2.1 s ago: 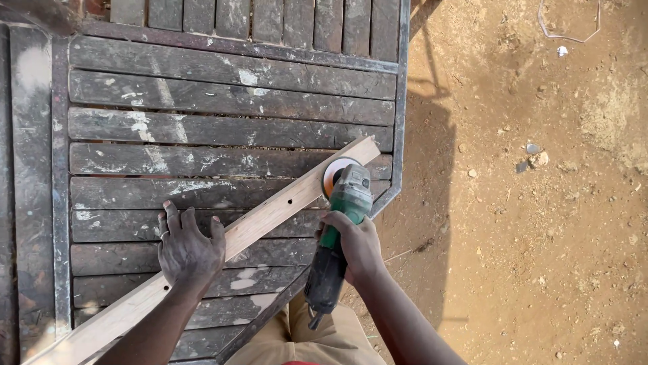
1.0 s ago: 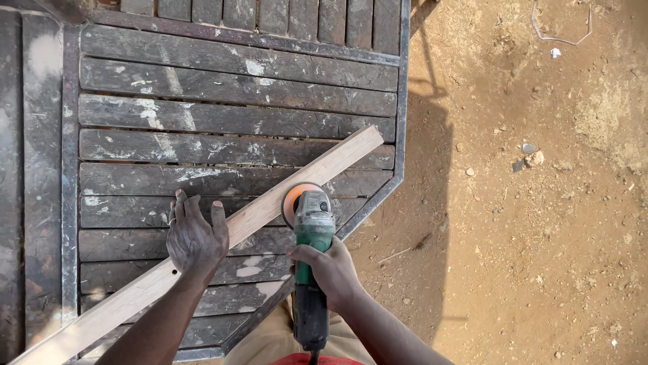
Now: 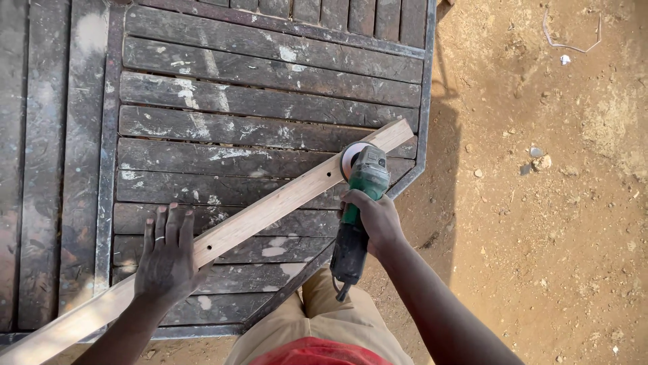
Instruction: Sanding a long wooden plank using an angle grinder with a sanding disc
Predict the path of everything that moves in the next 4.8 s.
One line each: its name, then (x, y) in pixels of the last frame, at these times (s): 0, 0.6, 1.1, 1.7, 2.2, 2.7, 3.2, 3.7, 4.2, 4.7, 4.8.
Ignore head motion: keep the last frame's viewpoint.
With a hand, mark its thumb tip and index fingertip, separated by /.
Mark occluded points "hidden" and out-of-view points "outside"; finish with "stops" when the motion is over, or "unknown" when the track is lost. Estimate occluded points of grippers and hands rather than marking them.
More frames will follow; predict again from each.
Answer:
green angle grinder with sanding disc: (360, 208) (345, 223) (322, 233) (303, 248) (294, 258) (331, 225) (315, 253) (332, 254) (405, 196) (413, 184) (404, 195)
long pale wooden plank: (208, 249) (197, 254) (183, 261) (176, 267) (177, 267) (183, 263) (195, 254) (205, 250) (213, 242) (213, 242) (210, 247)
right hand: (337, 196)/(343, 201) (319, 216)/(325, 220) (292, 229)/(301, 232) (276, 246)/(285, 248) (263, 259)/(276, 255) (303, 221)/(312, 226) (290, 256)/(302, 249) (312, 255)/(319, 250) (387, 192)/(387, 193) (395, 179)/(396, 182) (382, 188)/(385, 192)

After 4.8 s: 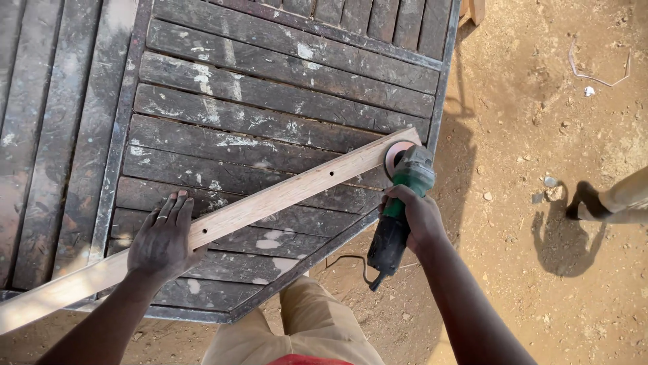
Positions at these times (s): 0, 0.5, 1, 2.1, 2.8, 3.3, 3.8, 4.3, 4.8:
green angle grinder with sanding disc: (403, 200) (335, 231) (218, 307) (180, 305) (140, 348) (173, 328) (229, 308) (234, 335) (283, 267)
long pale wooden plank: (205, 230) (184, 240) (106, 273) (66, 287) (85, 281) (74, 283) (87, 281) (131, 268) (170, 257)
left hand: (205, 246)/(189, 200) (207, 246)/(187, 200) (126, 292)/(98, 251) (62, 308)/(36, 295) (60, 305)/(39, 293) (61, 302)/(38, 294) (78, 300)/(60, 283) (175, 266)/(161, 251) (132, 290)/(119, 259)
right hand: (381, 191)/(384, 195) (305, 228)/(315, 231) (193, 312)/(209, 302) (152, 309)/(164, 308) (113, 362)/(143, 339) (142, 338)/(160, 328) (195, 297)/(218, 294) (205, 319)/(226, 322) (252, 256)/(271, 259)

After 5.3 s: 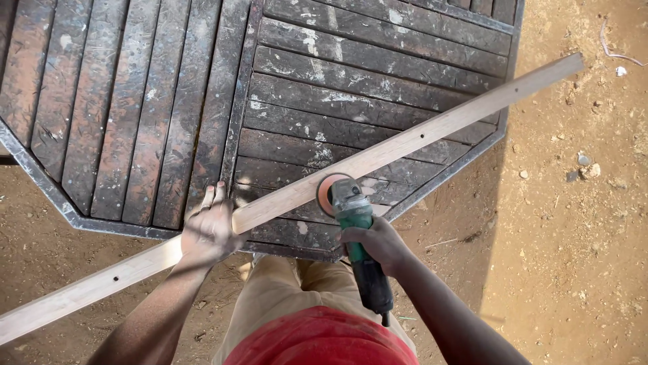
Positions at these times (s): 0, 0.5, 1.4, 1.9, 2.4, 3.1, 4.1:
green angle grinder with sanding disc: (357, 235) (348, 253) (371, 208) (346, 228) (292, 274) (319, 256) (256, 298)
left hand: (249, 236)/(234, 215) (249, 237)/(231, 217) (233, 234)/(222, 221) (247, 236)/(232, 209) (145, 282)/(131, 250) (144, 279)/(132, 258) (145, 280)/(134, 259)
right hand: (339, 236)/(344, 236) (331, 255)/(336, 250) (347, 213)/(350, 214) (320, 233)/(326, 234) (273, 281)/(280, 275) (292, 254)/(303, 250) (232, 310)/(245, 298)

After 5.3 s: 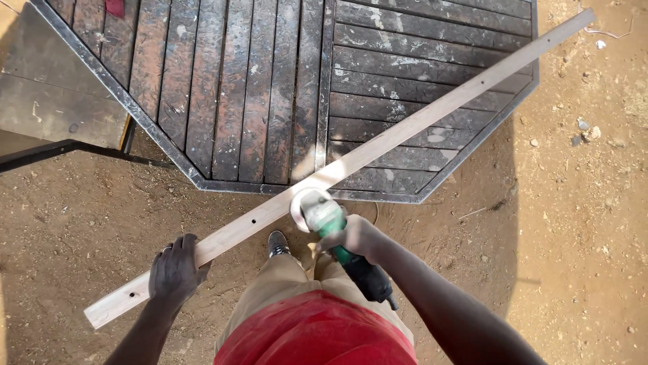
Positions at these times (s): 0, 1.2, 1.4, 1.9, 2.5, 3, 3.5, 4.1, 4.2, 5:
green angle grinder with sanding disc: (341, 241) (353, 239) (347, 242) (328, 256) (310, 265) (315, 252) (338, 225) (303, 251) (270, 281) (244, 304)
long pale wooden plank: (356, 159) (358, 158) (358, 159) (358, 160) (358, 160) (359, 158) (355, 168) (334, 181) (333, 177) (338, 172)
left hand: (212, 261)/(193, 246) (207, 270)/(195, 248) (206, 270)/(195, 250) (209, 268)/(195, 249) (210, 267)/(195, 248) (210, 266)/(193, 245) (168, 287)/(119, 289) (137, 298)/(76, 313) (132, 297)/(83, 307) (118, 297)/(104, 305)
right hand: (328, 241)/(326, 245) (336, 247)/(341, 244) (330, 250)/(335, 245) (311, 265)/(319, 259) (295, 274)/(307, 265) (297, 259)/(306, 255) (313, 232)/(322, 232) (276, 256)/(286, 255) (250, 295)/(261, 289) (226, 317)/(238, 306)

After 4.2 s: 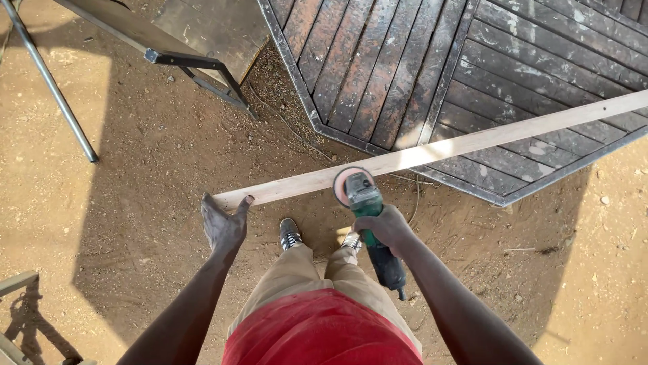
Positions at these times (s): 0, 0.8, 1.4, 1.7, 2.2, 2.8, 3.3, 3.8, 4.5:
green angle grinder with sanding disc: (371, 221) (346, 232) (349, 221) (348, 214) (350, 215) (323, 227) (296, 236) (250, 255) (261, 243)
long pale wooden plank: (456, 146) (454, 146) (453, 145) (447, 146) (426, 148) (419, 148) (411, 149) (397, 155) (386, 156)
left hand: (252, 198)/(209, 194) (234, 197)/(215, 202) (234, 198)/(219, 208) (235, 197)/(220, 205) (198, 186)/(211, 192) (179, 180)/(215, 193) (179, 179)/(216, 193) (177, 179)/(216, 194) (173, 177)/(217, 194)
right hand: (352, 227)/(359, 226) (330, 237)/(337, 234) (333, 227)/(341, 229) (328, 219)/(336, 220) (327, 211)/(333, 217) (298, 222)/(307, 227) (275, 240)/(284, 239) (228, 266)/(250, 258) (237, 253)/(255, 245)

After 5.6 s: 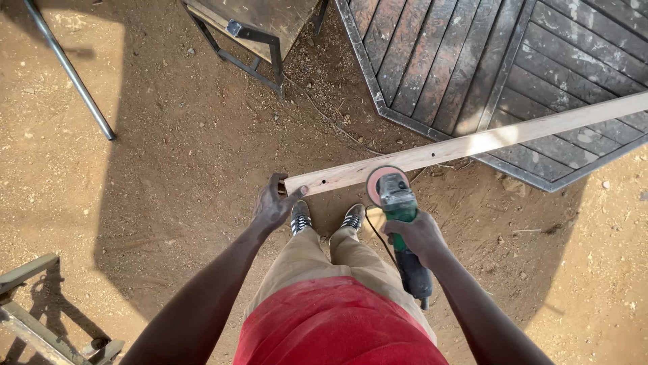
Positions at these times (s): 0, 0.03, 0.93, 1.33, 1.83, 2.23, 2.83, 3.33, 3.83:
green angle grinder with sanding disc: (402, 223) (410, 224) (475, 255) (494, 261) (507, 216) (512, 173) (451, 158) (386, 178) (342, 204)
long pale wooden plank: (501, 137) (504, 137) (579, 111) (585, 111) (645, 105) outside outside outside (515, 120)
left hand: (306, 190)/(287, 176) (309, 188)/(288, 177) (311, 161)/(291, 151) (318, 157)/(294, 155) (398, 162)/(360, 150) (488, 220)/(477, 183) (436, 185)/(423, 169) (393, 208)/(373, 185) (354, 226)/(330, 212)
right hand: (380, 227)/(389, 226) (386, 227)/(395, 226) (451, 256)/(464, 255) (472, 261)/(481, 259) (485, 215)/(492, 215) (493, 159)/(495, 169) (424, 169)/(425, 175) (507, 151)/(504, 165) (516, 112)/(555, 110)

